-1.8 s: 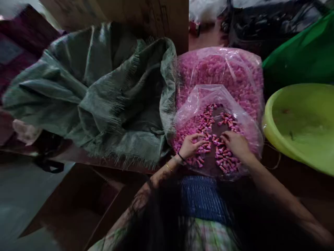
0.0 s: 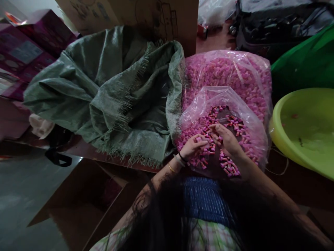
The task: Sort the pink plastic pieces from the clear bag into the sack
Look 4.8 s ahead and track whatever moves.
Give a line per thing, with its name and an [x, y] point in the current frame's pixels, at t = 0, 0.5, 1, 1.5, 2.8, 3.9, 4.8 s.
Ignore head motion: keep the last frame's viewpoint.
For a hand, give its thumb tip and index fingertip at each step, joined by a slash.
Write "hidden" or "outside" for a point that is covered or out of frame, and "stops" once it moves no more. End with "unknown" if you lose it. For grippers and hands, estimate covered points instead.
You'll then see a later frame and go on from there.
left hand: [210, 142]/[207, 142] [209, 148]/[206, 143] [207, 145]/[204, 139] [73, 196]/[63, 208] [207, 132]/[206, 133] [207, 150]/[212, 146] [77, 179]/[59, 181]
right hand: [214, 128]/[208, 130] [210, 135]/[203, 129] [205, 145]/[198, 141] [208, 162]/[203, 156] [214, 133]/[211, 127] [212, 150]/[209, 147] [217, 131]/[215, 124]

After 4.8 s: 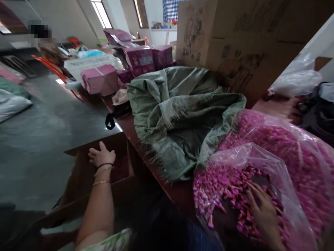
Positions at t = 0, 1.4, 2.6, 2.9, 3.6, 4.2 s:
left hand: [117, 144]/[110, 138] [192, 123]/[194, 128] [186, 143]/[186, 139] [180, 138]/[180, 136] [187, 136]/[189, 133] [199, 139]/[200, 135]
right hand: [247, 193]/[246, 183] [246, 190]/[243, 184] [246, 191]/[243, 185] [245, 190]/[242, 184] [245, 189]/[242, 184] [258, 190]/[253, 184]

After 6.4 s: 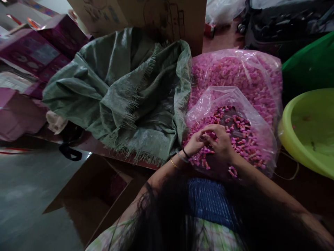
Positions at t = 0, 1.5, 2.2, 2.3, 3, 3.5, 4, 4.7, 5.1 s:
handful of pink plastic pieces with clear caps: [205, 138] [208, 145] [197, 141] [130, 138] hidden hidden hidden hidden hidden
left hand: [214, 141]/[213, 131] [217, 147]/[220, 140] [203, 142]/[204, 132] [150, 132]/[156, 128] [201, 145]/[206, 139] [222, 130]/[224, 126] [232, 121]/[232, 116] [191, 107]/[195, 105] unknown
right hand: [208, 135]/[207, 131] [210, 143]/[206, 142] [231, 137]/[226, 131] [234, 138]/[230, 133] [237, 137]/[235, 132] [234, 123]/[233, 120] [234, 127]/[232, 125] [230, 130]/[226, 126] [230, 127]/[230, 124]

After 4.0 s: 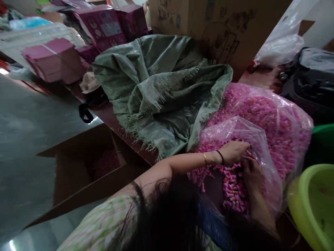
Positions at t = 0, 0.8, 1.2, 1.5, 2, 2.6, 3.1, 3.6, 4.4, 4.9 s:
handful of small clear plastic caps: hidden hidden hidden hidden [176, 113] [212, 173] [210, 166] [213, 157] [204, 161] [210, 159]
left hand: [247, 155]/[249, 150] [215, 125]/[219, 124] unknown
right hand: [245, 161]/[244, 158] [240, 162]/[237, 156] [241, 159]/[242, 156] [241, 154]/[240, 152] [231, 155]/[229, 152] [246, 155]/[243, 153] [246, 150]/[243, 145] [224, 159]/[219, 154] [215, 169]/[209, 165] [214, 162]/[211, 160]

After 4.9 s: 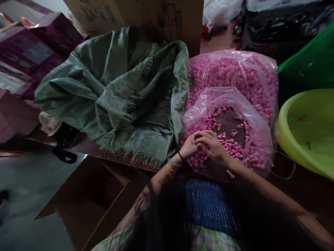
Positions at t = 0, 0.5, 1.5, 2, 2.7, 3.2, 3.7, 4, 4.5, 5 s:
handful of small clear plastic caps: [198, 141] [202, 140] [202, 141] [206, 141] [198, 141] [198, 144] [200, 143] [198, 142] [189, 136] hidden
left hand: [209, 146]/[207, 138] [214, 147]/[210, 140] [210, 147]/[210, 137] [209, 151]/[212, 138] [209, 151]/[208, 141] [209, 150]/[211, 140] [208, 151]/[208, 143] [206, 147]/[205, 140] [192, 132]/[192, 134] [96, 174]/[77, 178]
right hand: [201, 142]/[199, 141] [210, 136]/[201, 130] [229, 133]/[225, 129] [213, 148]/[202, 144] [228, 129]/[223, 126] [201, 144]/[201, 144] [202, 148]/[198, 145] [203, 145]/[193, 143] [202, 150]/[197, 146] [210, 144]/[209, 135]

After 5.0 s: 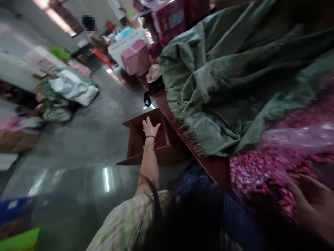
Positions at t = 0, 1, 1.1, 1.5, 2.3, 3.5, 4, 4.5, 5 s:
handful of small clear plastic caps: hidden hidden hidden hidden [276, 156] [293, 185] [277, 173] [275, 174] [274, 177]
left hand: [162, 121]/[153, 115] [279, 171]/[273, 170] [253, 119]/[251, 121] [254, 98]/[257, 93] [291, 146]/[285, 148] [320, 207]/[305, 201] [290, 183]/[280, 180] [295, 191]/[275, 184] [286, 191]/[284, 190]
right hand: [286, 180]/[295, 170] outside outside outside [321, 179]/[315, 168] outside/[326, 174] [297, 176]/[296, 173] [287, 186]/[286, 178] [283, 190]/[283, 177]

